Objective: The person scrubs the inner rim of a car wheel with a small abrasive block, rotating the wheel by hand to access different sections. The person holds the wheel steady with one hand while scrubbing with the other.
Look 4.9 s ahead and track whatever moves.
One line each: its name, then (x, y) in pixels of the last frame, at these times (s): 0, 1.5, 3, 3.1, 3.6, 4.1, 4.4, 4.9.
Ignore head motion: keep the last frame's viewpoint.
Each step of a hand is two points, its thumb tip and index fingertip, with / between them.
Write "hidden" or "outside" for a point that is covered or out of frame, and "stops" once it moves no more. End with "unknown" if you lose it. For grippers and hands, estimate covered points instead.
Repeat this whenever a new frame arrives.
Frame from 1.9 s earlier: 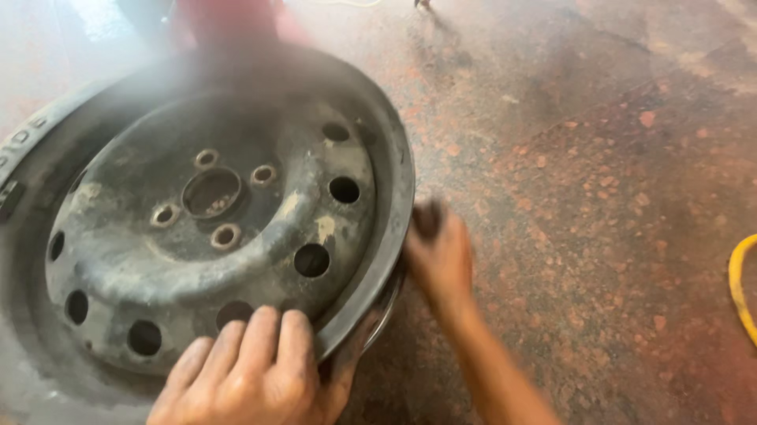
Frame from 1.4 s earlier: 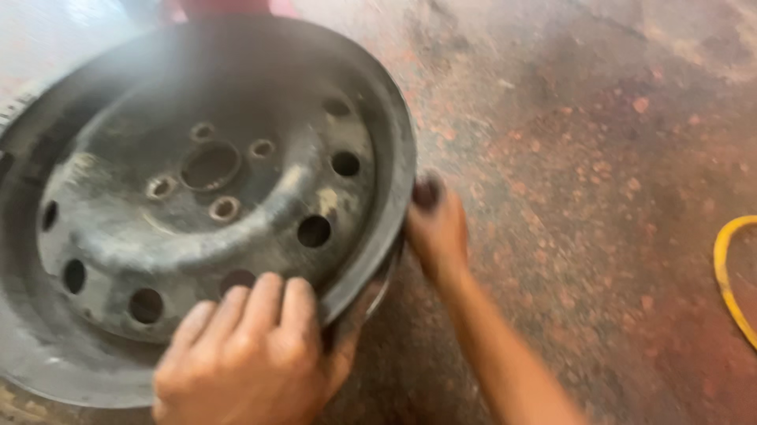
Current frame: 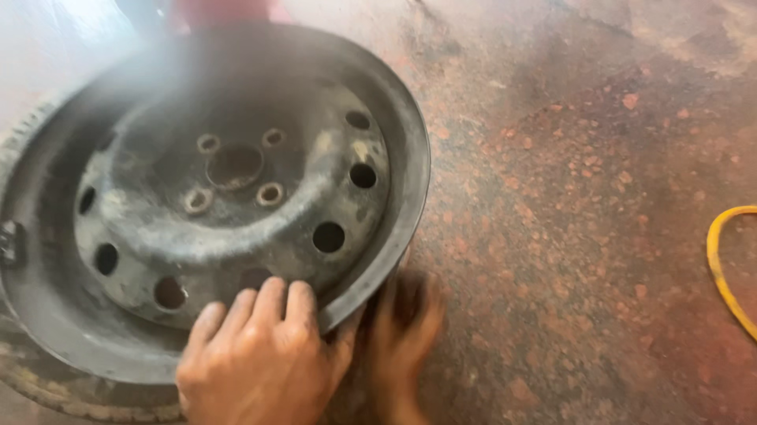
dark steel wheel rim: (218, 201) (402, 142) (248, 202) (250, 200) (252, 193) (253, 183) (257, 192) (242, 196)
small dark abrasive block: (408, 297) hidden (444, 249) (438, 253) (449, 221) (443, 220) (444, 200) (444, 214)
left hand: (344, 306)/(292, 313) (61, 48)/(131, 69) (374, 272)/(352, 253) (379, 274)/(354, 260) (375, 278)/(346, 278) (358, 276)/(332, 278) (355, 285)/(325, 289) (355, 284)/(321, 286)
right hand: (389, 286)/(410, 276) (437, 167)/(418, 165) (449, 266)/(440, 234) (445, 288)/(430, 243) (440, 250)/(427, 217) (436, 262)/(422, 228) (429, 224)/(412, 197) (433, 232)/(426, 199)

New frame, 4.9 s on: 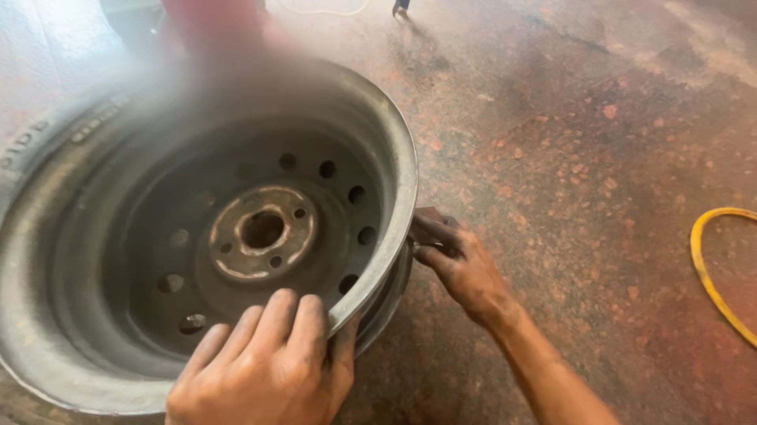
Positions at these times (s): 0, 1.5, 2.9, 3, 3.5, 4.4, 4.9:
dark steel wheel rim: (213, 234) (224, 225) (227, 225) (226, 229) (225, 241) (232, 225) (227, 227)
small dark abrasive block: (426, 233) (428, 252) (424, 228) (427, 228) (421, 288) (430, 207) (406, 320)
left hand: (336, 316)/(300, 320) (338, 337)/(312, 325) (324, 344)/(299, 327) (323, 346)/(297, 335) (331, 341)/(304, 327) (329, 344)/(303, 329) (334, 339)/(309, 317)
right hand: (416, 251)/(407, 218) (405, 248)/(403, 246) (398, 226)/(397, 230) (407, 228)/(411, 218) (396, 256)/(414, 250) (403, 216)/(417, 219) (384, 296)/(408, 286)

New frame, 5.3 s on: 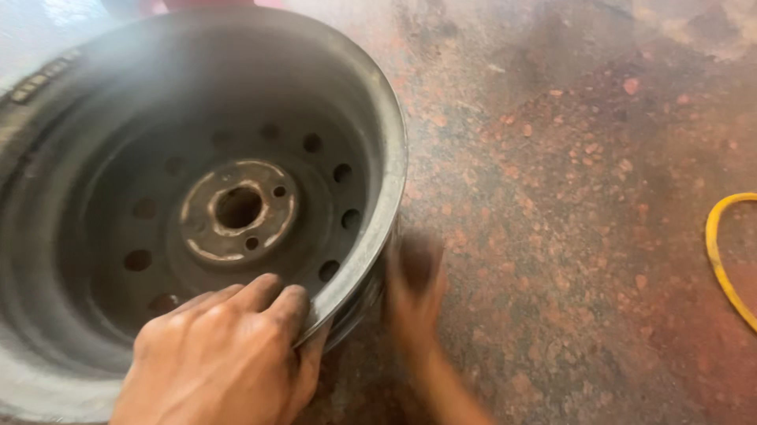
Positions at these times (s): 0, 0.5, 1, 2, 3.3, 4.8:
dark steel wheel rim: (195, 209) (195, 223) (174, 215) (164, 224) (175, 234) (167, 229)
small dark abrasive block: (418, 260) (419, 164) (400, 257) (416, 217) (430, 259) (427, 191)
left hand: (313, 342)/(285, 322) (313, 353)/(284, 331) (312, 330)/(278, 324) (317, 320)/(280, 334) (306, 332)/(293, 342) (300, 328)/(279, 343)
right hand: (390, 252)/(392, 253) (376, 170)/(377, 150) (401, 275)/(383, 242) (397, 232)/(386, 204) (396, 237)/(406, 208) (382, 193)/(394, 171)

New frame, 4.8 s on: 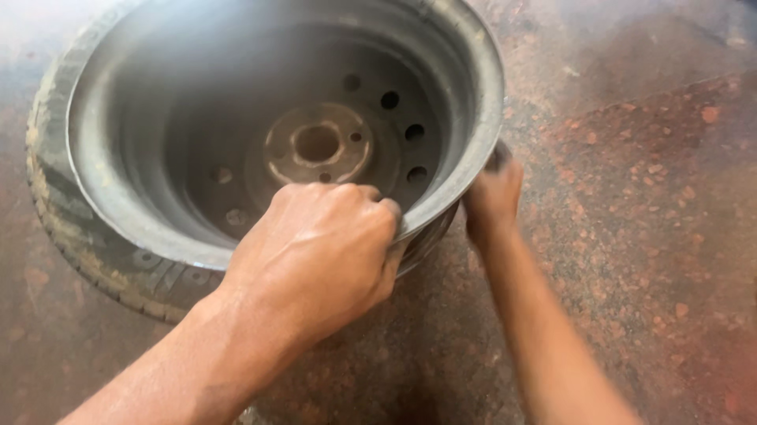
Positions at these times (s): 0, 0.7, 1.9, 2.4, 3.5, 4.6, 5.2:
dark steel wheel rim: (287, 124) (288, 121) (284, 123) (282, 118) (282, 112) (278, 111) (274, 118)
small dark abrasive block: (497, 157) (492, 157) (491, 166) (473, 217) (490, 214) (472, 223) (465, 239)
left hand: (381, 239)/(357, 251) (393, 243)/(367, 248) (383, 253)/(361, 252) (388, 235)/(358, 247) (393, 235)/(362, 245) (387, 233)/(373, 236) (387, 237)/(369, 242)
right hand: (453, 151)/(467, 134) (454, 151)/(459, 135) (455, 161)/(458, 138) (449, 194)/(451, 193) (496, 195)/(497, 184) (447, 200)/(460, 191) (441, 215)/(450, 210)

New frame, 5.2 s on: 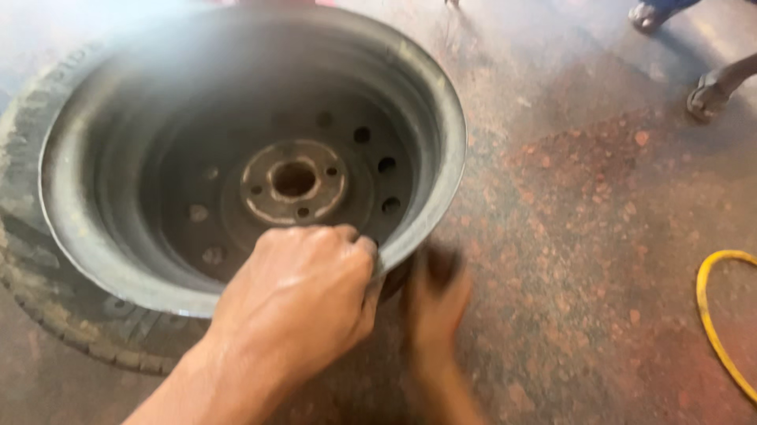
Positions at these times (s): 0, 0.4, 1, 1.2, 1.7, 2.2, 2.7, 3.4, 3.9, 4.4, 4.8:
dark steel wheel rim: (254, 163) (264, 160) (261, 168) (259, 168) (264, 167) (263, 167) (264, 158) (257, 158) (265, 161) (271, 174) (259, 162)
small dark abrasive block: (440, 264) (422, 296) (446, 249) (450, 218) (461, 181) (445, 255) (455, 196) (463, 252) (451, 199) (434, 250) (439, 235)
left hand: (368, 270)/(351, 276) (371, 268)/(346, 277) (364, 272)/(339, 281) (365, 274)/(339, 281) (375, 269)/(329, 271) (371, 266)/(338, 281) stops
right hand: (416, 243)/(424, 237) (406, 272)/(407, 271) (421, 240)/(417, 235) (428, 203)/(423, 205) (424, 177)/(426, 171) (422, 234)/(422, 227) (424, 185)/(432, 183) (448, 253)/(442, 242) (441, 234)/(429, 191) (429, 267)/(422, 227) (430, 251)/(424, 216)

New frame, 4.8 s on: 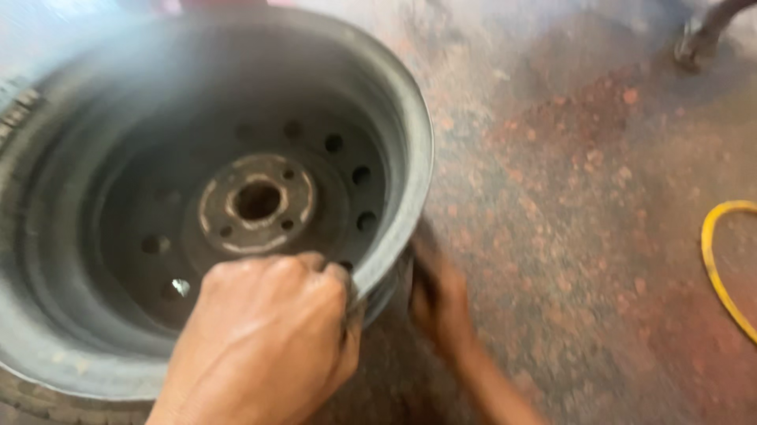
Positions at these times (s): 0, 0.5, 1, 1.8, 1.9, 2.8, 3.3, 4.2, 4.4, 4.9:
dark steel wheel rim: (207, 201) (217, 202) (194, 205) (203, 212) (225, 198) (221, 208) (211, 211) (215, 203) (207, 205) (222, 204)
small dark abrasive block: (422, 242) (441, 195) (428, 232) (427, 237) (441, 209) (447, 216) (439, 251) (441, 179) (432, 234) (444, 192)
right hand: (416, 260)/(404, 225) (438, 235)/(410, 206) (431, 240)/(401, 223) (417, 252)/(401, 219) (421, 230)/(409, 203) (411, 214)/(429, 209) (404, 240)/(416, 236) (403, 196)/(412, 193) (409, 214)/(402, 220) (403, 191)/(401, 181)

